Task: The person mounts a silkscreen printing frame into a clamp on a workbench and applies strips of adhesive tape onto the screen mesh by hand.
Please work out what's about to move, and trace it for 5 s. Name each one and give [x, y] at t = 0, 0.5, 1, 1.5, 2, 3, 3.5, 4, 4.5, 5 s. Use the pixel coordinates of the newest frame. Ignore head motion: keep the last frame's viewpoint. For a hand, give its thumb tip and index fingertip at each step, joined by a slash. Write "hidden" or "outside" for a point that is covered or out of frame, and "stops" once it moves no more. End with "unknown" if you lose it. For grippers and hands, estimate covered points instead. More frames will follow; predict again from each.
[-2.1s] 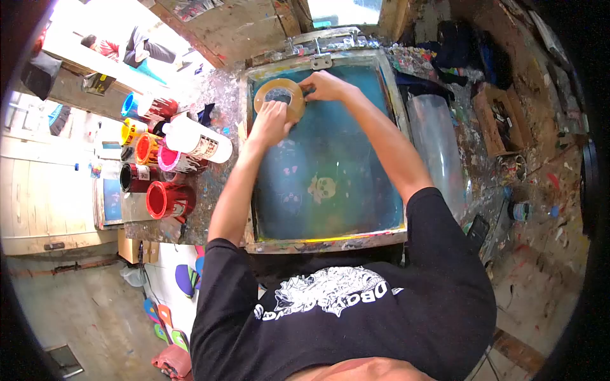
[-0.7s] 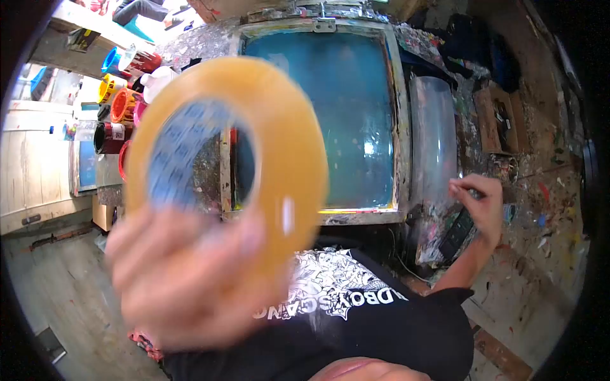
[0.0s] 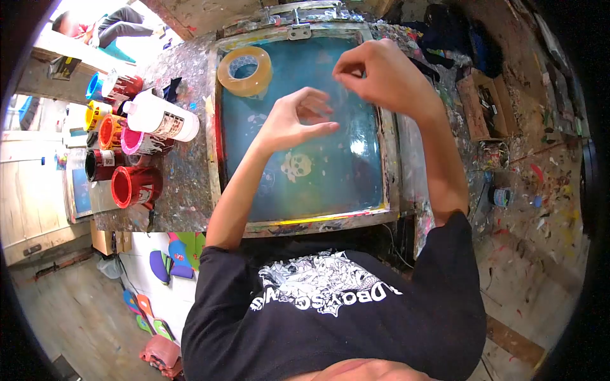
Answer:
strip of clear tape: [329, 90] [322, 106] [321, 102] [321, 102] [319, 101] [328, 100] [331, 106] [337, 114] stops
left hand: [322, 112]/[315, 87] [280, 121]/[276, 118] [277, 110]/[271, 104] [278, 110]/[267, 103] [274, 109]/[263, 97] [285, 107]/[283, 102] [282, 115]/[284, 112] [290, 121]/[289, 120] [290, 116]/[288, 115] [290, 115]/[287, 114]
right hand: [344, 77]/[345, 71] [367, 98]/[367, 96] [370, 105]/[370, 96] [369, 106]/[370, 92] [370, 103]/[368, 92] [371, 99]/[367, 98] [376, 105]/[374, 104] [450, 160]/[455, 154] [450, 214]/[469, 222] [475, 192]/[484, 197]

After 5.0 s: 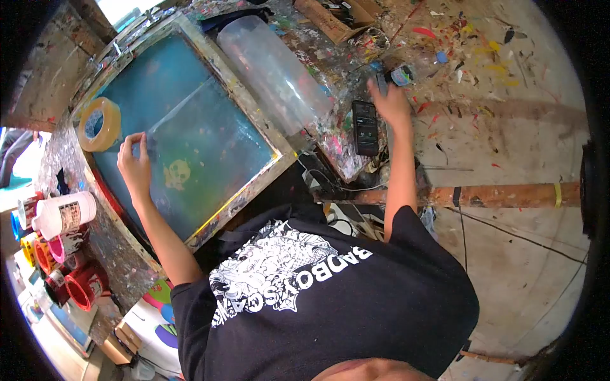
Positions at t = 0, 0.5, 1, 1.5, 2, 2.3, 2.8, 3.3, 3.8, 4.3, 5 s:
strip of clear tape: [179, 105] [172, 109] [170, 110] [172, 111] stops
left hand: [143, 137]/[141, 137] [140, 136]/[138, 136] [138, 138]/[136, 136] [138, 143]/[137, 141] [137, 146]/[136, 144] [137, 148]/[136, 145] [136, 150]/[135, 147] [137, 148]/[135, 147] [137, 144]/[132, 141] [133, 144]/[131, 142] [130, 144]/[133, 143]
right hand: [363, 85]/[380, 85] [207, 88]/[200, 65] [207, 83]/[203, 79] [211, 80]/[207, 80] [212, 80]/[209, 82] [213, 82]/[209, 82] [215, 86]/[210, 84] [214, 86]/[211, 83] [205, 82]/[206, 79] [209, 72]/[206, 74] [211, 73]/[209, 73]

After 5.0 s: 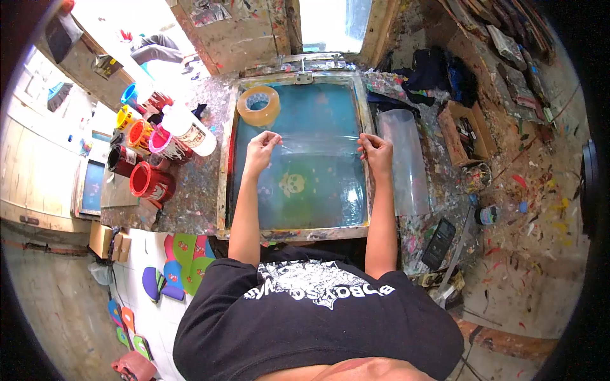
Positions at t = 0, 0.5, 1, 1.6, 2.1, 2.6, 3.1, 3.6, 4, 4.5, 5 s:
left hand: [278, 137]/[279, 138] [276, 138]/[273, 134] [272, 141]/[277, 139] [282, 147]/[281, 139] [285, 146]/[283, 140] [281, 144]/[280, 143] [282, 144]/[277, 142] [303, 146]/[299, 143] [303, 145]/[299, 142] [310, 145]/[304, 144] [297, 152]/[294, 142]
right hand: [361, 135]/[360, 135] [365, 139]/[357, 137] [364, 140]/[357, 137] [353, 144]/[355, 136] [351, 142]/[354, 140] [353, 142]/[358, 141] [353, 143]/[361, 143] [356, 146]/[361, 143] [331, 147]/[333, 140] [334, 145]/[336, 140] [342, 148]/[338, 136]

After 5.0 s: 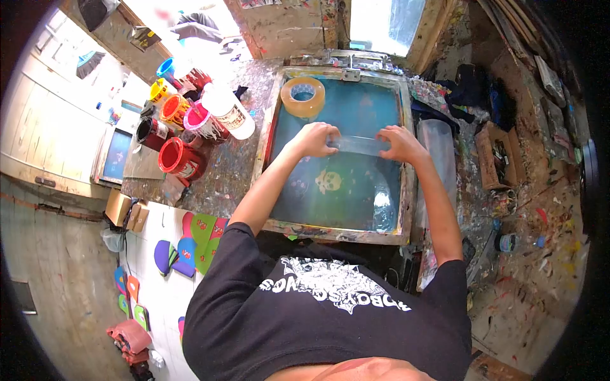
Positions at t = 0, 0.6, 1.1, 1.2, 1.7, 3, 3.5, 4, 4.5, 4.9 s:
roll of yellowish clear packing tape: [302, 97] [302, 97] [302, 97] [302, 97] [302, 97] [306, 103] [273, 183] [221, 220] [287, 167] [294, 180]
strip of clear tape: hidden hidden hidden hidden hidden hidden [363, 209] [376, 329] [430, 191] [361, 123]
left hand: [339, 150]/[336, 140] [329, 144]/[328, 136] [335, 143]/[335, 137] [335, 143]/[335, 137] [331, 143]/[338, 139] [312, 123]/[303, 110] [293, 202]/[285, 175] [260, 336]/[303, 329] [306, 198]/[315, 190] [346, 194]/[329, 142]
right hand: [383, 152]/[380, 140] [390, 150]/[387, 144] [387, 150]/[386, 144] [385, 150]/[385, 143] [387, 149]/[382, 143] [333, 103]/[331, 101] [434, 218]/[433, 222] [509, 276]/[507, 279] [450, 187]/[452, 182] [387, 120]/[387, 113]

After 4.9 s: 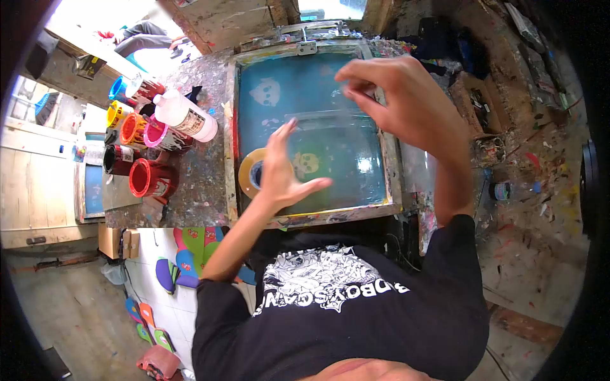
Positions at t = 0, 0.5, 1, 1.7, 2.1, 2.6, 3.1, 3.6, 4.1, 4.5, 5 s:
strip of clear tape: [324, 100] [333, 109] [319, 100] [329, 113] [327, 107] [331, 107] [335, 113] stops
left hand: [325, 178]/[294, 126] [299, 126]/[297, 123] [284, 104]/[280, 106] [292, 114]/[290, 116] [296, 111]/[291, 111] [303, 106]/[301, 109] [302, 114]/[300, 116] [310, 119]/[305, 118] [301, 110]/[298, 113] [304, 119]/[299, 120] [302, 119]/[298, 120]
right hand: [354, 90]/[351, 82] [367, 89]/[365, 90] [354, 93]/[356, 96] [363, 104]/[366, 107] [357, 94]/[360, 97] [358, 95]/[360, 97] [364, 100]/[366, 103] [363, 98]/[365, 101] [366, 96]/[368, 100] [362, 96]/[364, 99] [365, 102]/[368, 105]

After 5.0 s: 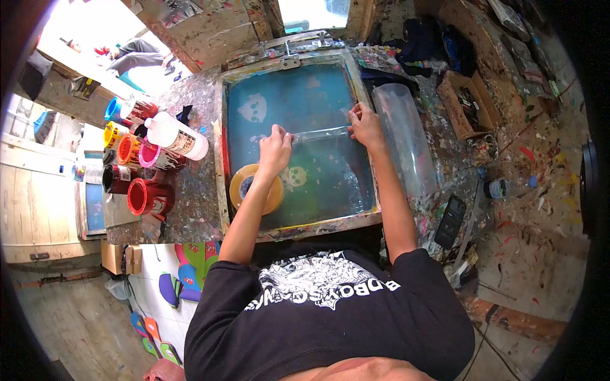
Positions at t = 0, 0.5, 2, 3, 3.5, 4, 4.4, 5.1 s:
left hand: [288, 134]/[284, 134] [284, 130]/[280, 131] [306, 139]/[307, 126] [295, 140]/[293, 129] [304, 132]/[305, 130] [304, 131]/[302, 129] [291, 133]/[288, 132] [310, 131]/[307, 127]
right hand: [349, 112]/[352, 114] [350, 116]/[353, 116] [318, 141]/[317, 126] [338, 134]/[333, 126] [312, 134]/[312, 129] [326, 132]/[330, 127] [343, 128]/[344, 125] [321, 132]/[322, 127]

